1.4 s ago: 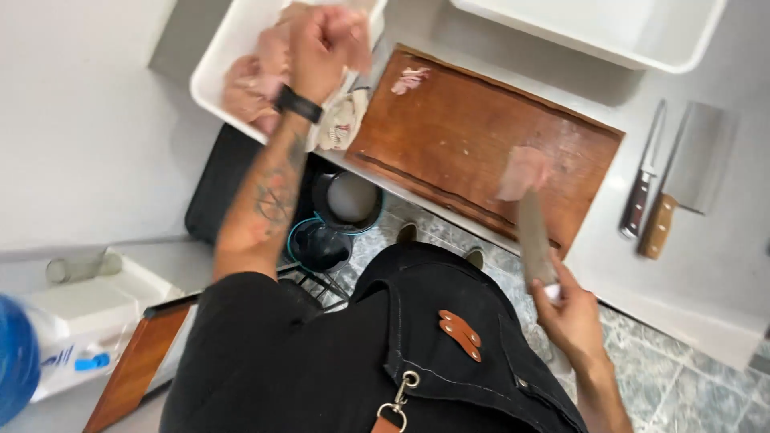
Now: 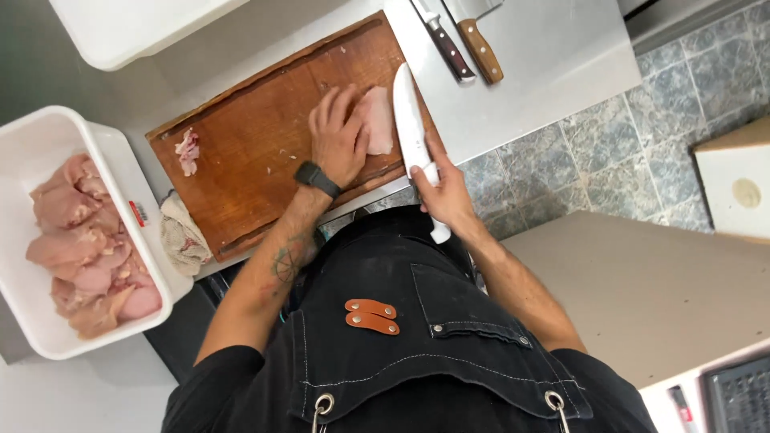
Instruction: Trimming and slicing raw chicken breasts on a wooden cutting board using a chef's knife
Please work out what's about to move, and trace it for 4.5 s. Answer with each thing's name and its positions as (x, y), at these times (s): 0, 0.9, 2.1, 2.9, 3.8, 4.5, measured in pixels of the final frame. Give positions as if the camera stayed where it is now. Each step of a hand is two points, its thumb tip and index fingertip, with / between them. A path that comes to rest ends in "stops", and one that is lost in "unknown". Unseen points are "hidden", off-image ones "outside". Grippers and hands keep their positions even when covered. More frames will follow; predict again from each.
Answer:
white-handled chef's knife: (413, 138) (381, 164) (422, 207) (391, 80) (367, 110) (344, 86)
raw chicken breast piece: (375, 120) (368, 134) (354, 137) (116, 214) (82, 239) (82, 239)
small pile of chicken trimmings: (188, 152) (188, 152) (188, 152) (188, 152) hidden (244, 267)
left hand: (366, 129)/(369, 100) (369, 131)/(363, 87) (327, 130)/(327, 113) (66, 242)/(54, 252) (229, 195)/(218, 188) (211, 276)/(219, 259)
right hand: (415, 170)/(425, 134) (384, 197)/(394, 161) (441, 222)/(428, 188) (419, 99)/(419, 86) (399, 136)/(402, 125) (386, 114)/(384, 89)

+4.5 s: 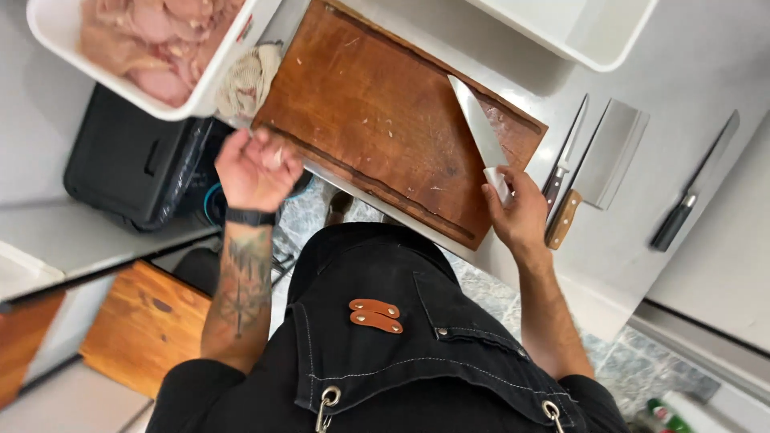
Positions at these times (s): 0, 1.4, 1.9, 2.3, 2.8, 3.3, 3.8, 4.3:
white-handled chef's knife: (482, 138) (519, 189) (554, 193) (553, 193) (545, 173) (547, 168) (547, 173) (546, 164)
beige cleaning cloth: (248, 82) (276, 69) (497, 189) (427, 169) (466, 137) (362, 95) (354, 60) (426, 149)
left hand: (242, 130)/(265, 128) (271, 101)/(268, 116) (500, 192)/(489, 175) (444, 184)/(433, 150) (497, 163)/(462, 145) (410, 101)/(384, 89) (395, 68)/(370, 54) (438, 188)/(426, 172)
right hand: (483, 186)/(501, 172) (503, 215)/(505, 220) (526, 217)/(514, 229) (525, 210)/(519, 220) (509, 193)/(509, 202) (506, 197)/(510, 204) stops

